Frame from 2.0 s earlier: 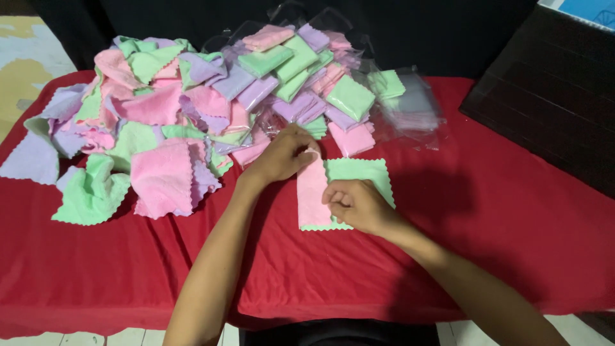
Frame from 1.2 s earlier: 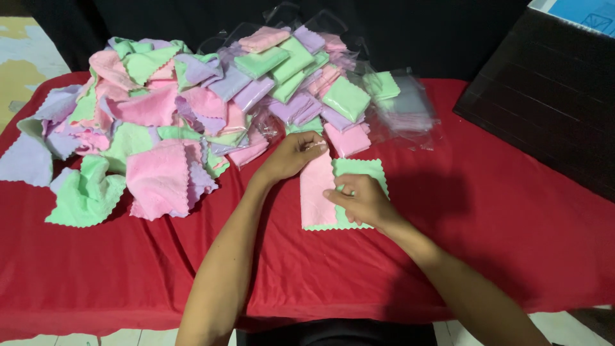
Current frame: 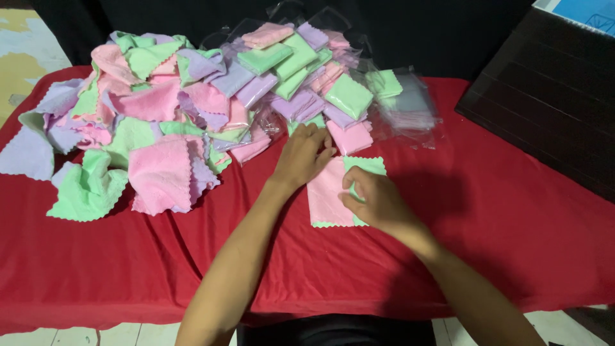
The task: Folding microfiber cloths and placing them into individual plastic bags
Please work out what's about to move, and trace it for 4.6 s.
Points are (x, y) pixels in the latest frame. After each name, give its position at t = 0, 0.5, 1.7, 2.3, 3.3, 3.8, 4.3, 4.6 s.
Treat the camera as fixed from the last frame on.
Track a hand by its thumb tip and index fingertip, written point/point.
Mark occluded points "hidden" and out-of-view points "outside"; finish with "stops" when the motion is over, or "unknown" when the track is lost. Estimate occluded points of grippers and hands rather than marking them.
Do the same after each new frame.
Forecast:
pink and green microfiber cloth: (343, 191) (346, 190) (331, 187) (326, 188) (327, 190) (326, 190) (318, 172) (319, 172)
left hand: (336, 153)/(329, 148) (331, 164)/(326, 163) (336, 154)/(324, 144) (313, 166)/(313, 147) (341, 157)/(332, 153) (326, 169)/(313, 152) (323, 150)/(320, 145) (317, 171)/(318, 154)
right hand: (345, 198)/(344, 189) (323, 247)/(303, 222) (341, 206)/(336, 189) (320, 214)/(316, 215) (316, 269)/(293, 239) (347, 182)/(350, 176) (333, 169)/(336, 168) (329, 163)/(329, 157)

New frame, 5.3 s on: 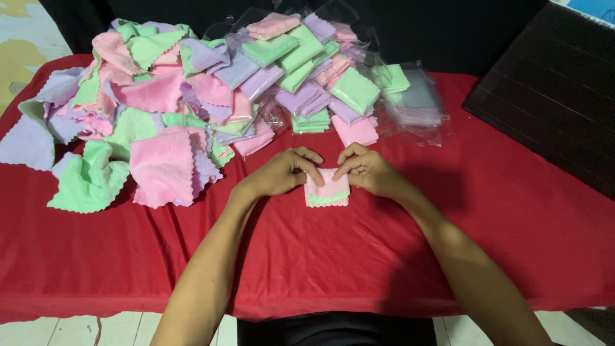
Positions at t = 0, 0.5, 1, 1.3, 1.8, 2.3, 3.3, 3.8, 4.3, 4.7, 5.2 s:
clear plastic bag: (416, 98) (416, 98) (416, 98) (413, 96) (425, 98) (383, 134) (363, 134) (366, 134) (323, 125) (314, 126) (277, 121)
left hand: (308, 179)/(323, 183) (321, 174)/(323, 152) (315, 155)/(315, 138) (321, 158)/(318, 147) (326, 148)/(325, 131) (365, 126)/(363, 118) (344, 131)/(338, 131) (344, 122)/(344, 120) (305, 99)/(302, 85) (306, 101)/(306, 84) (258, 86)/(255, 69)
right hand: (343, 179)/(333, 176) (326, 187)/(318, 161) (398, 124)/(393, 120) (413, 118)/(416, 106) (452, 106)/(456, 95) (411, 111)/(412, 106) (389, 128)/(376, 120) (380, 128)/(366, 122) (335, 160)/(321, 133) (327, 170)/(315, 136) (329, 184)/(336, 167)

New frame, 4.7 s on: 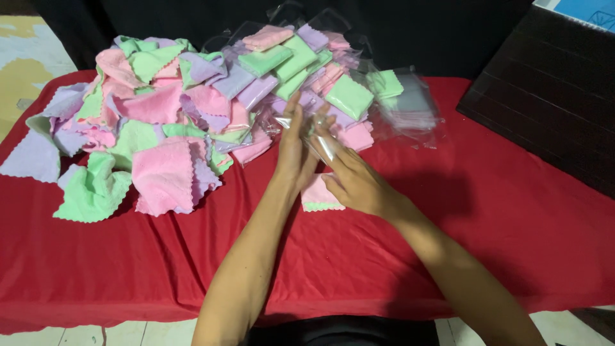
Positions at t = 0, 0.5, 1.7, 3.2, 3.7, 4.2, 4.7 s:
pink and green microfiber cloth: (322, 193) (322, 193) (325, 164) (318, 138) stops
clear plastic bag: (307, 133) (272, 129) (307, 132) stops
left hand: (299, 109)/(299, 93) (252, 96)/(250, 80) (304, 121)/(310, 83) (272, 113)/(317, 104) (288, 105)/(326, 100) (304, 117)/(331, 107) (294, 118)/(324, 105)
right hand: (321, 176)/(308, 143) (326, 189)/(332, 173) (333, 150)/(340, 138) (324, 170)/(320, 133) (315, 178)/(310, 139) stops

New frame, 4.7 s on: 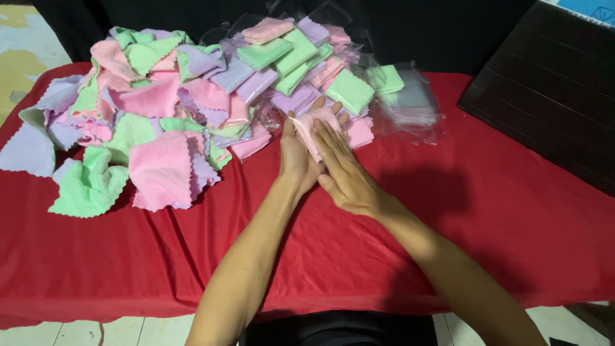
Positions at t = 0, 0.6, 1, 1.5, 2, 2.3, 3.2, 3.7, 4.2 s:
pink and green microfiber cloth: (318, 133) (307, 131) (340, 130) (342, 143) (330, 141) (342, 126) (255, 22) (229, 36) (229, 36)
clear plastic bag: (307, 123) (322, 130) (348, 117) (345, 125) (330, 124) (344, 109) (261, 17) (232, 32) (232, 32)
lavender and green microfiber cloth: (201, 62) (201, 62) (201, 62) (201, 62) (201, 62) (201, 62) (201, 62) (209, 56) (201, 47)
left hand: (293, 114)/(323, 101) (303, 109)/(291, 121) (318, 113)/(316, 123) (330, 125)/(327, 141) (319, 121)/(311, 127) (323, 130)/(309, 106) (255, 30)/(250, 17) (199, 51)/(201, 46) (177, 43)/(181, 22)
right hand: (317, 175)/(310, 135) (376, 118)/(362, 114) (347, 133)/(347, 123) (354, 129)/(348, 134) (343, 136)/(348, 127) (361, 128)/(366, 121) (365, 129)/(357, 125) (355, 134)/(348, 133) (352, 138)/(344, 137)

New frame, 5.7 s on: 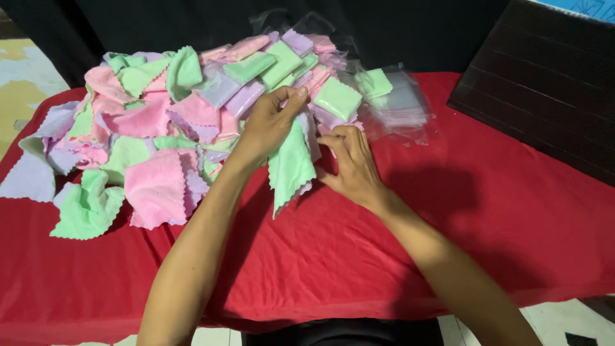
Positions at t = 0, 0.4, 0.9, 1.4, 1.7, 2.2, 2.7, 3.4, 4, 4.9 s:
lavender and green microfiber cloth: (292, 154) (302, 155) (316, 143) (307, 210) (314, 199) (315, 197) (316, 197) (327, 192) (332, 194) (336, 194)
left hand: (305, 90)/(308, 103) (304, 144)/(303, 118) (269, 159)/(279, 143) (292, 194)/(281, 173) (276, 182)/(268, 173) (263, 173)/(263, 165) (263, 159)/(269, 158) (309, 161)/(307, 157) (316, 164)/(316, 162) (317, 162)/(309, 159)
right hand: (318, 165)/(319, 142) (360, 127)/(360, 132) (376, 128)/(379, 133) (348, 189)/(351, 175) (356, 171)/(353, 153) (289, 214)/(275, 187) (266, 229)/(248, 223) (330, 210)/(319, 199) (337, 211)/(329, 208) (295, 251)/(293, 214)

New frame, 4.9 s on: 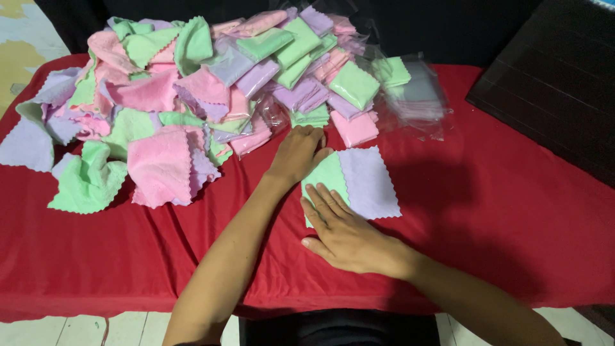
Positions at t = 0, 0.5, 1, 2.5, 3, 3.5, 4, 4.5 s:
lavender and green microfiber cloth: (348, 185) (349, 186) (328, 182) (326, 187) (326, 187) (318, 166) (322, 170) (323, 185)
left hand: (328, 151)/(320, 148) (344, 184)/(328, 164) (331, 144)/(322, 129) (340, 156)/(337, 150) (322, 167)/(307, 152) (318, 145)/(311, 139) (311, 170)/(315, 150) (300, 180)/(317, 178)
right hand: (303, 241)/(301, 203) (372, 192)/(379, 155) (335, 194)/(339, 154) (303, 264)/(280, 241) (340, 177)/(343, 159) (333, 162)/(335, 159) (330, 160)/(329, 150) (345, 175)/(332, 175)

